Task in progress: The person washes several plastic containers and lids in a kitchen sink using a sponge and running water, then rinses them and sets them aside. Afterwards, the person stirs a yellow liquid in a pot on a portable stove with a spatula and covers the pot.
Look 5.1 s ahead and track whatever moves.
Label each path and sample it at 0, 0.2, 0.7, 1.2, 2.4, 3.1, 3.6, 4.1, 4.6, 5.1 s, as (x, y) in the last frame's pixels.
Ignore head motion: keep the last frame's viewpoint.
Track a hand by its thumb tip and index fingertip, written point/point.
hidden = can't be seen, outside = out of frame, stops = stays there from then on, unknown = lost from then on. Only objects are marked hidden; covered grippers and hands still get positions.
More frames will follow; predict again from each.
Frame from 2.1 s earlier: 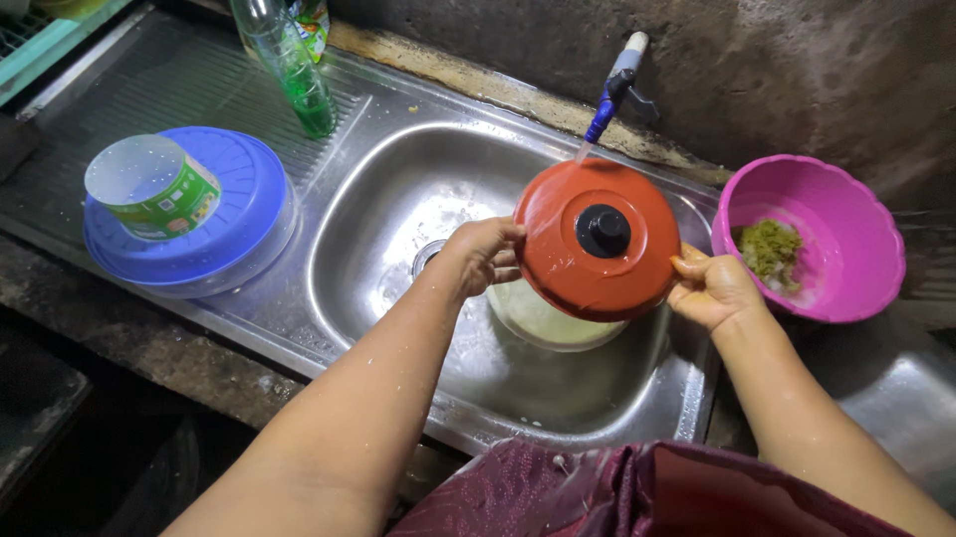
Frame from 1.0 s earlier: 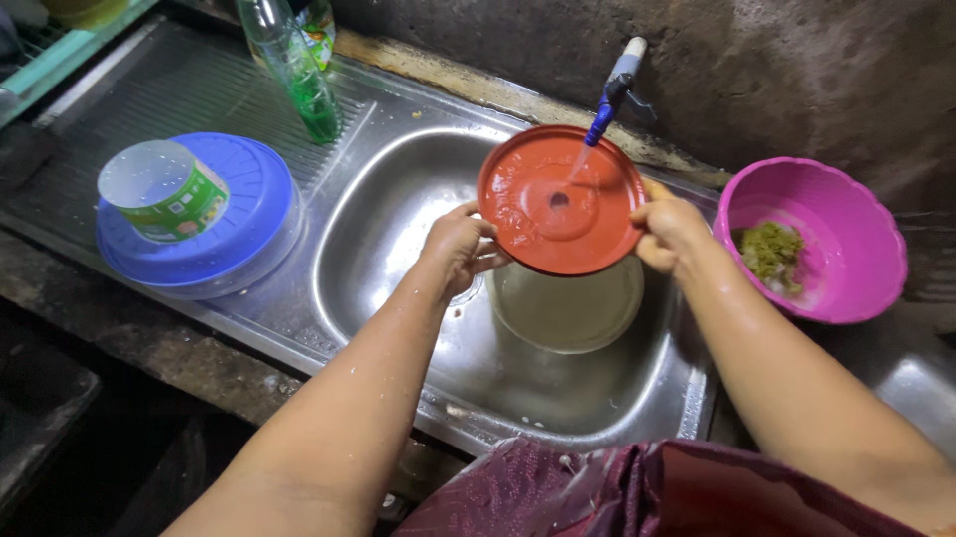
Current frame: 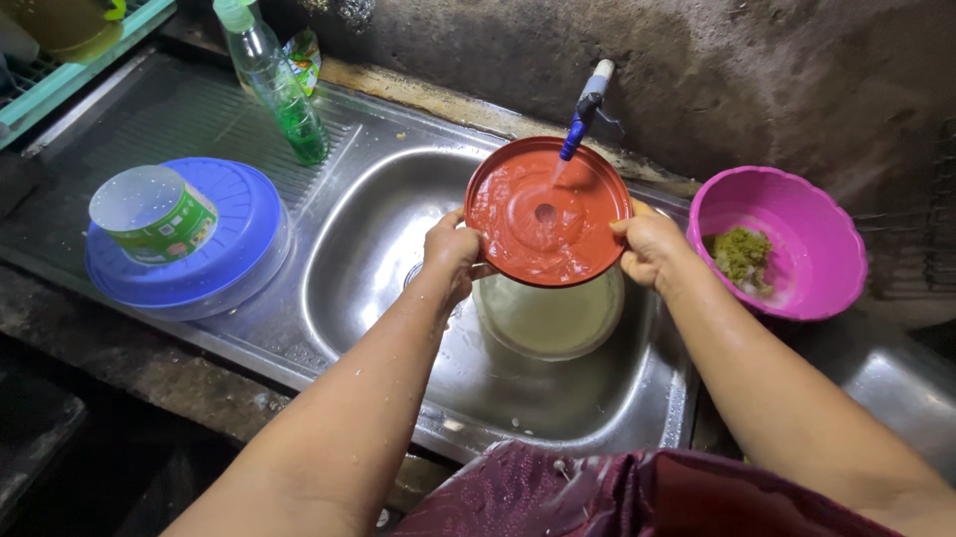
red lid with black knob: (547, 212) (541, 209) (530, 215) (505, 224) (340, 232) (67, 186) (101, 196) (89, 212) stops
left hand: (482, 242)/(477, 210) (477, 234)/(475, 205) (470, 235)/(475, 206) (450, 245)/(450, 212) (281, 241)/(284, 254) (29, 208)/(35, 206) (59, 214)/(78, 210) (65, 246)/(86, 251) outside outside
right hand: (615, 220)/(618, 194) (629, 153)/(652, 127) (638, 124)/(660, 111) (573, 233)/(590, 197) (441, 237)/(414, 223) (226, 190)/(216, 178) (245, 202)/(235, 205) (251, 213)/(250, 221) (84, 360)/(79, 327) outside

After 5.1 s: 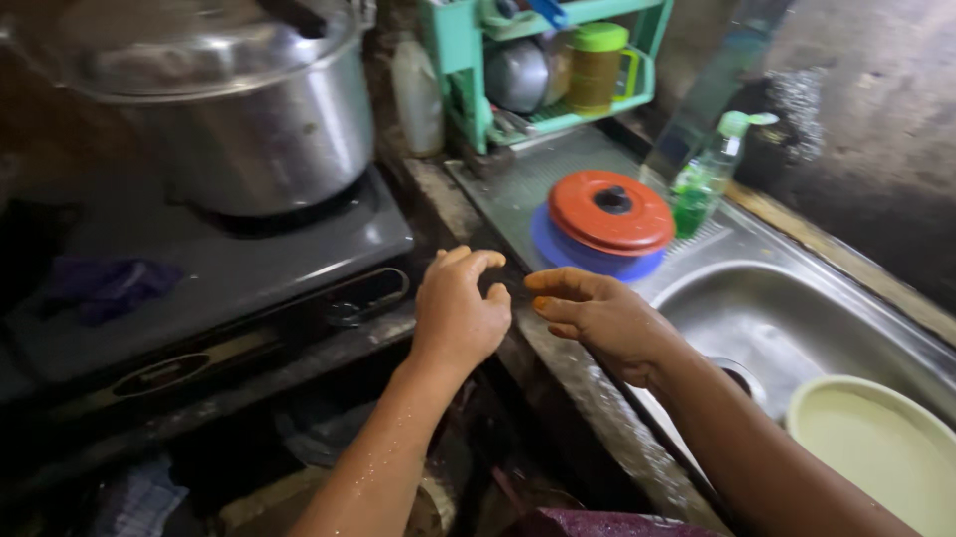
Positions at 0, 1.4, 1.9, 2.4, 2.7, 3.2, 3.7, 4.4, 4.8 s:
large metal pot lid: (202, 42) (166, 42) (235, 62) outside outside outside (10, 136) (45, 170) (66, 180)
black spatula: (294, 15) outside outside outside outside outside (229, 11) (191, 54) (181, 77)
left hand: (497, 285)/(498, 260) outside outside outside outside outside outside outside outside
right hand: (542, 304)/(529, 284) (253, 27)/outside outside outside outside outside outside (197, 28)/(208, 25) (191, 65)/(193, 53)

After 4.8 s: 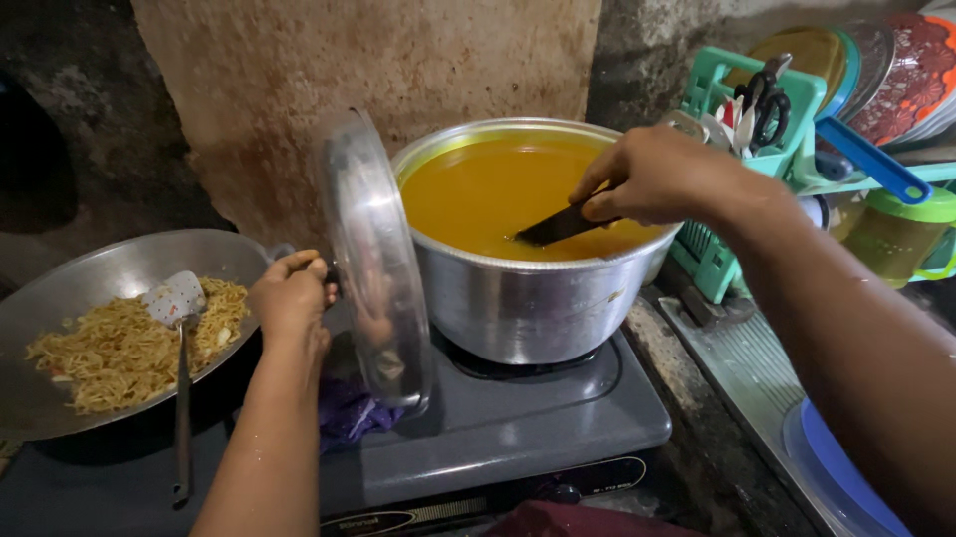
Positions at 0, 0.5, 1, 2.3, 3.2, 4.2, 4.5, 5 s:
large metal pot lid: (373, 268) (394, 240) (391, 240) (384, 250) (386, 235) (440, 228) (425, 222) (412, 217)
black spatula: (568, 222) (613, 187) (677, 180) (622, 222) (568, 192) (716, 193) (630, 211) (609, 190)
left hand: (322, 263)/(319, 255) (344, 251)/(337, 240) (351, 253)/(345, 240) (331, 231)/(321, 222) (517, 276)/(501, 228) (533, 279)/(517, 230) (528, 281)/(512, 230) (524, 290)/(504, 233)
right hand: (588, 214)/(578, 193) (636, 180)/(628, 165) (709, 155)/(701, 145) (643, 211)/(635, 195) (553, 204)/(558, 182) (711, 181)/(712, 169) (635, 205)/(632, 198) (609, 196)/(613, 179)

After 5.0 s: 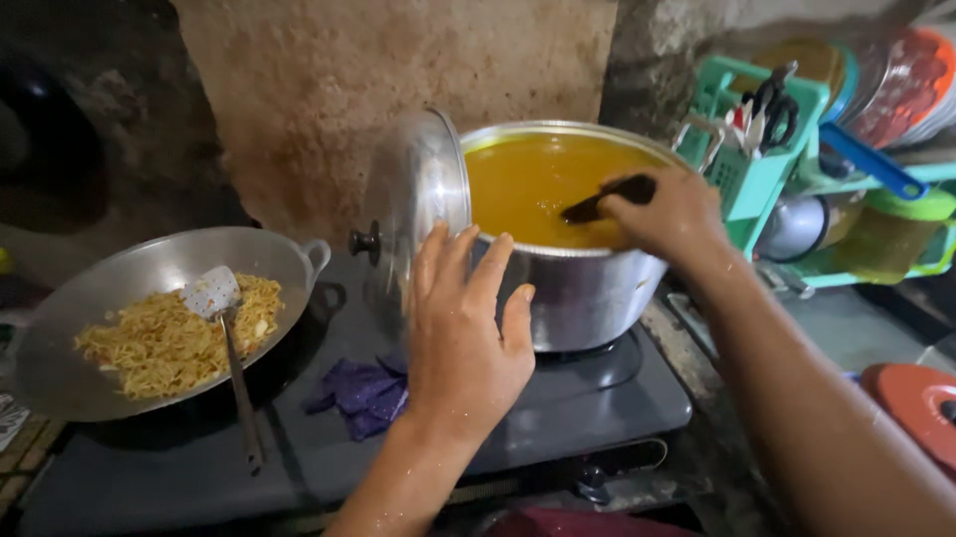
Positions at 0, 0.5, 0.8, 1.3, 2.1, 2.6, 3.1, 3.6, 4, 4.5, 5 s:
large metal pot lid: (415, 227) (395, 238) (388, 236) (386, 234) (395, 239) (393, 244) (405, 241) (392, 246) (388, 246) (397, 245) (390, 255)
black spatula: (605, 200) (679, 190) (673, 183) (563, 206) (682, 181) (633, 193) (579, 195) (662, 180) (677, 177) (579, 197) (633, 191)
left hand: (523, 298)/(504, 243) (524, 299)/(503, 243) (523, 300)/(501, 243) (526, 302)/(503, 245) (524, 309)/(481, 234) (527, 314)/(466, 230) (531, 303)/(461, 226) (534, 302)/(467, 229) (540, 304)/(470, 231) stops
right hand: (605, 205)/(609, 189) (680, 193)/(679, 178) (675, 175)/(671, 162) (560, 210)/(557, 189) (685, 182)/(687, 166) (639, 180)/(637, 169) (582, 196)/(587, 181) (661, 183)/(669, 168) (682, 168)/(685, 157) (584, 198)/(583, 182) (636, 195)/(641, 181)

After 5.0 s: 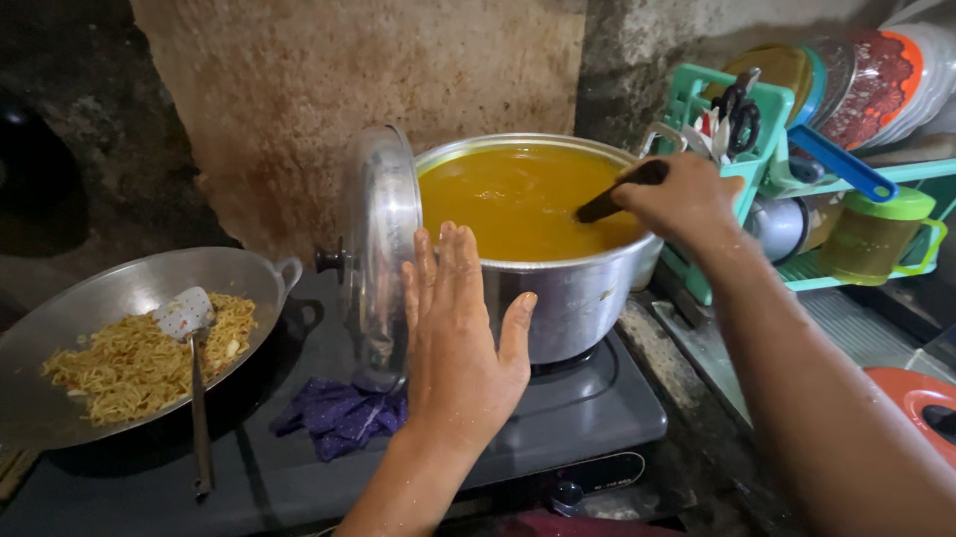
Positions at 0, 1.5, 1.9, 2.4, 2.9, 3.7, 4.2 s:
black spatula: (618, 192) (577, 198) (658, 187) (647, 199) (546, 210) (666, 182) (624, 194)
right hand: (621, 196)/(626, 183) (582, 199)/(588, 186) (663, 190)/(668, 178) (655, 196)/(644, 178) (557, 207)/(556, 193) (677, 177)/(678, 164) (634, 187)/(631, 173)

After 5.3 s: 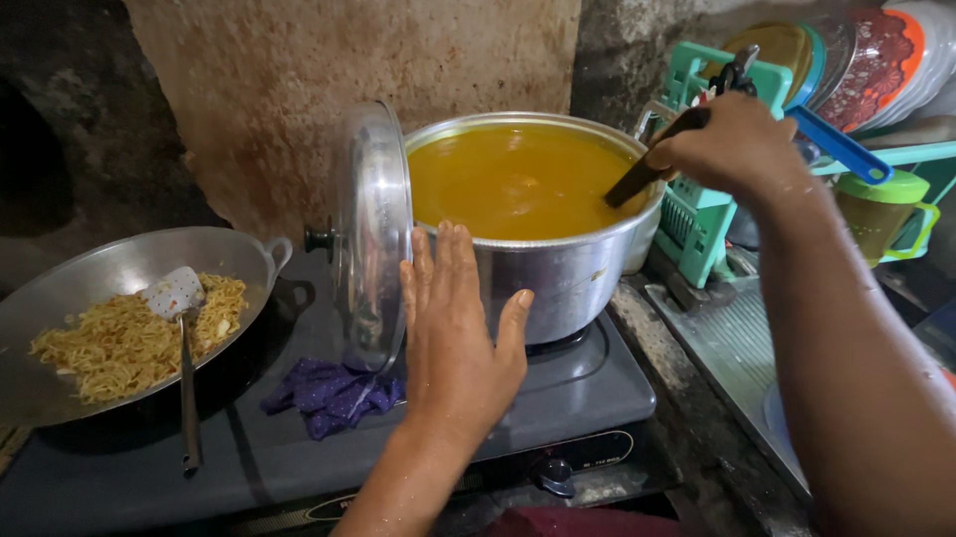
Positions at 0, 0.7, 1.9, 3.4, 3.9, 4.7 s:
large metal pot lid: (367, 237) (370, 238) (360, 231) (404, 245) (409, 241) (399, 252)
black spatula: (653, 161) (579, 180) (647, 155) (718, 172) (619, 195) (712, 192)
right hand: (658, 163)/(668, 149) (593, 175)/(591, 162) (655, 142)/(656, 135) (722, 160)/(727, 153) (635, 191)/(630, 178) (723, 189)/(730, 173)

